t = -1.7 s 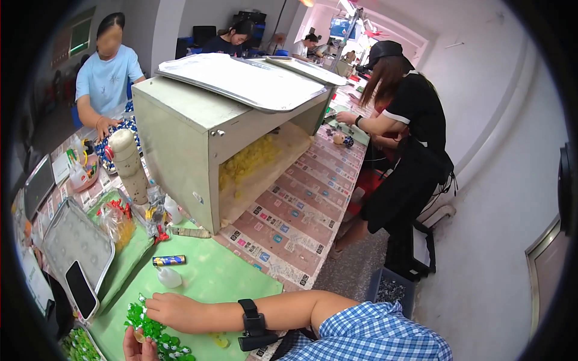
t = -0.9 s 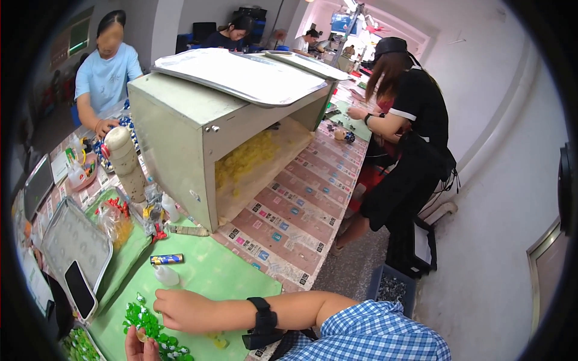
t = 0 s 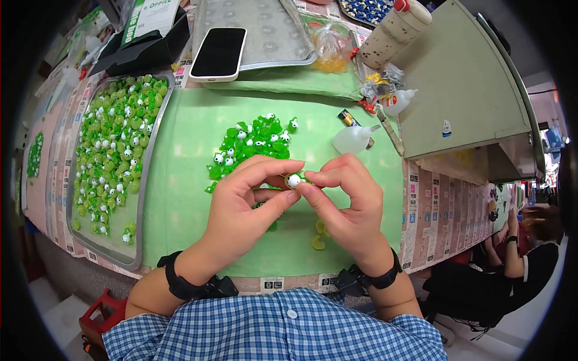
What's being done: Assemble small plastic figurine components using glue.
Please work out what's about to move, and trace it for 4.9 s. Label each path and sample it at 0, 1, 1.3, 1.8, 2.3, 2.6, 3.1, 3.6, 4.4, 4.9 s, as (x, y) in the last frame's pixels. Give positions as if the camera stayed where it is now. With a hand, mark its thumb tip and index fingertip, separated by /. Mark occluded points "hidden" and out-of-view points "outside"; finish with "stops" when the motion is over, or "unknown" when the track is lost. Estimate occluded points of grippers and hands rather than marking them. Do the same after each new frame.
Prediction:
white plastic glue bottle: (352, 139) (352, 139) (352, 139) (352, 139) (352, 139) (352, 139) (356, 140) (365, 171) (348, 212) (347, 215)
translucent yellow plastic shell: (289, 180) (295, 211) (292, 212) (286, 214) hidden hidden hidden hidden hidden hidden
small green and white figurine: (296, 180) (300, 213) (300, 225) (292, 215) hidden hidden hidden hidden hidden hidden
translucent yellow plastic shell: hidden hidden hidden hidden hidden (325, 207) (302, 190) (279, 172) (285, 176) (285, 176)
left hand: (295, 196)/(302, 165) (296, 210)/(288, 188) (301, 223)/(279, 205) (286, 215)/(263, 200) (101, 173)/(90, 152) (321, 216)/(319, 188) (292, 180)/(300, 167) (289, 189)/(289, 154) (291, 192)/(291, 161) (291, 193)/(291, 159)
right hand: (307, 187)/(315, 180) (298, 228)/(305, 199) (296, 240)/(307, 217) (287, 238)/(299, 202) (327, 224)/(328, 212) (321, 213)/(320, 204) (351, 147)/(362, 124) (350, 191)/(366, 163) (322, 217)/(355, 187) (320, 218)/(352, 188)

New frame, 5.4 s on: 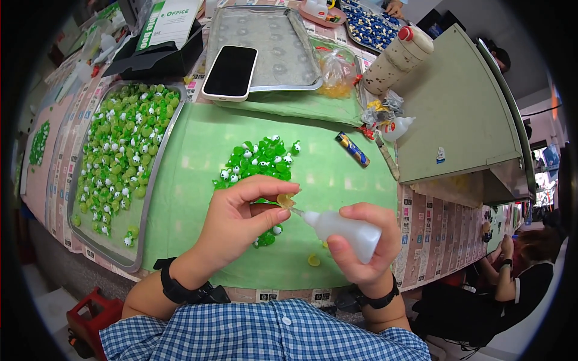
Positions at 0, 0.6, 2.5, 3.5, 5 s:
white plastic glue bottle: (347, 234) (356, 232) (350, 169) stops
translucent yellow plastic shell: (286, 199) (286, 197) (270, 180) (287, 197) hidden
small green and white figurine: hidden hidden (278, 195) (293, 200) (284, 231)
left hand: (286, 214)/(295, 185) (288, 213)/(290, 182) (275, 198)/(274, 167) (287, 212)/(293, 182) (276, 196)/(280, 177)
right hand: (326, 237)/(347, 208) (334, 237)/(364, 208) (288, 222)/(285, 211) (305, 209)/(309, 199) (285, 241)/(291, 219)

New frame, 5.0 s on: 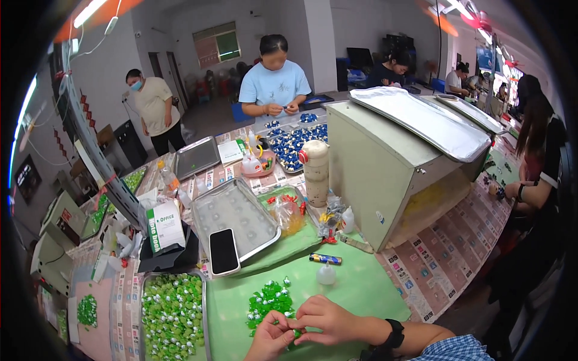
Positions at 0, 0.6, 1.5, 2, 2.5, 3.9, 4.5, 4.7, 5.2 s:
left hand: (280, 316)/(278, 305) (291, 338)/(286, 328) (300, 329)/(313, 325) (295, 326)/(300, 330) (281, 323)/(288, 324) (290, 317)/(304, 308) (323, 317)/(322, 315) (355, 318)/(359, 317) outside
right hand: (302, 338)/(295, 324) (302, 340)/(295, 325) (305, 338)/(300, 327) (305, 338)/(302, 325) (284, 333)/(282, 319) (310, 333)/(306, 321) (492, 204)/(494, 193) (494, 200)/(498, 185) (364, 131)/(366, 120)

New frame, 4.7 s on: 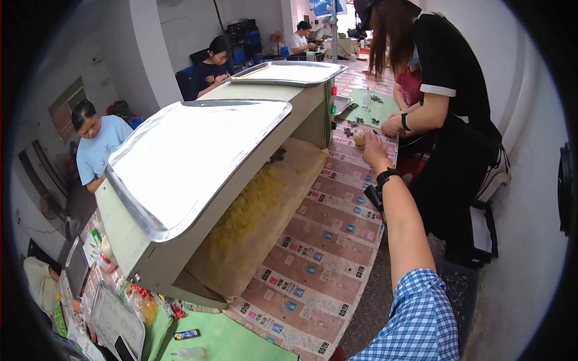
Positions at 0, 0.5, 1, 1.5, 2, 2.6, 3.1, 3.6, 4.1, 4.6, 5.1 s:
bald figurine in blue suit: (362, 139) (358, 160) (344, 213) outside hidden outside (88, 355) (89, 358) (89, 355) (87, 351) hidden
right hand: (368, 149)/(366, 130) (171, 167)/(171, 152) (112, 193)/(112, 181) (123, 292)/(119, 272) outside (119, 347)/(103, 311) (125, 345)/(105, 312) (123, 348)/(105, 315) (126, 347)/(104, 316) (124, 352)/(105, 314) (116, 356)/(104, 332)

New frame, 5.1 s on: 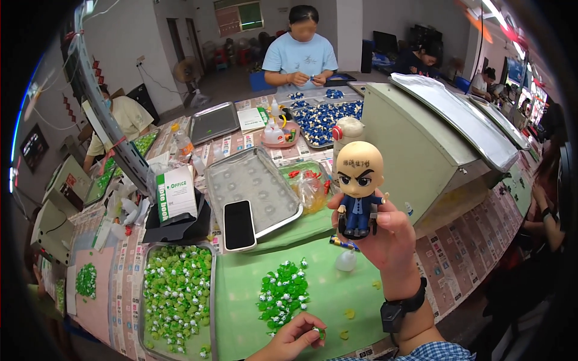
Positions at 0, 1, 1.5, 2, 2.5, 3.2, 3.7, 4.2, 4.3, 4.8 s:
bald figurine in blue suit: (359, 188) (388, 176) (375, 175) (373, 187) (364, 196) (383, 192) (492, 226) (510, 217) (509, 213) (501, 201)
right hand: (385, 213)/(347, 184) (412, 188)/(371, 169) (404, 175)/(366, 168) (377, 202)/(359, 171) (354, 213)/(357, 179) (372, 205)/(390, 158) (502, 232)/(493, 207) (507, 217)/(515, 214) (505, 213)/(515, 213) (499, 201)/(509, 198)

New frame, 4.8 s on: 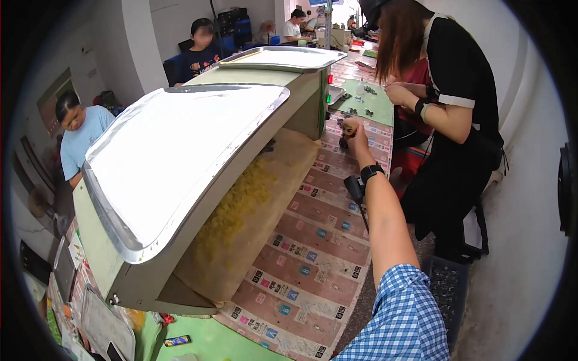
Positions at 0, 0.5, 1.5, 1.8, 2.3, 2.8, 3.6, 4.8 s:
bald figurine in blue suit: (348, 134) (351, 132) (341, 154) hidden hidden hidden outside hidden
left hand: outside outside outside outside outside outside outside outside/(141, 360)
right hand: (345, 136)/(356, 123) (344, 141)/(361, 124) (357, 135)/(360, 126) (344, 156)/(346, 150) (316, 312)/(300, 295) outside outside outside

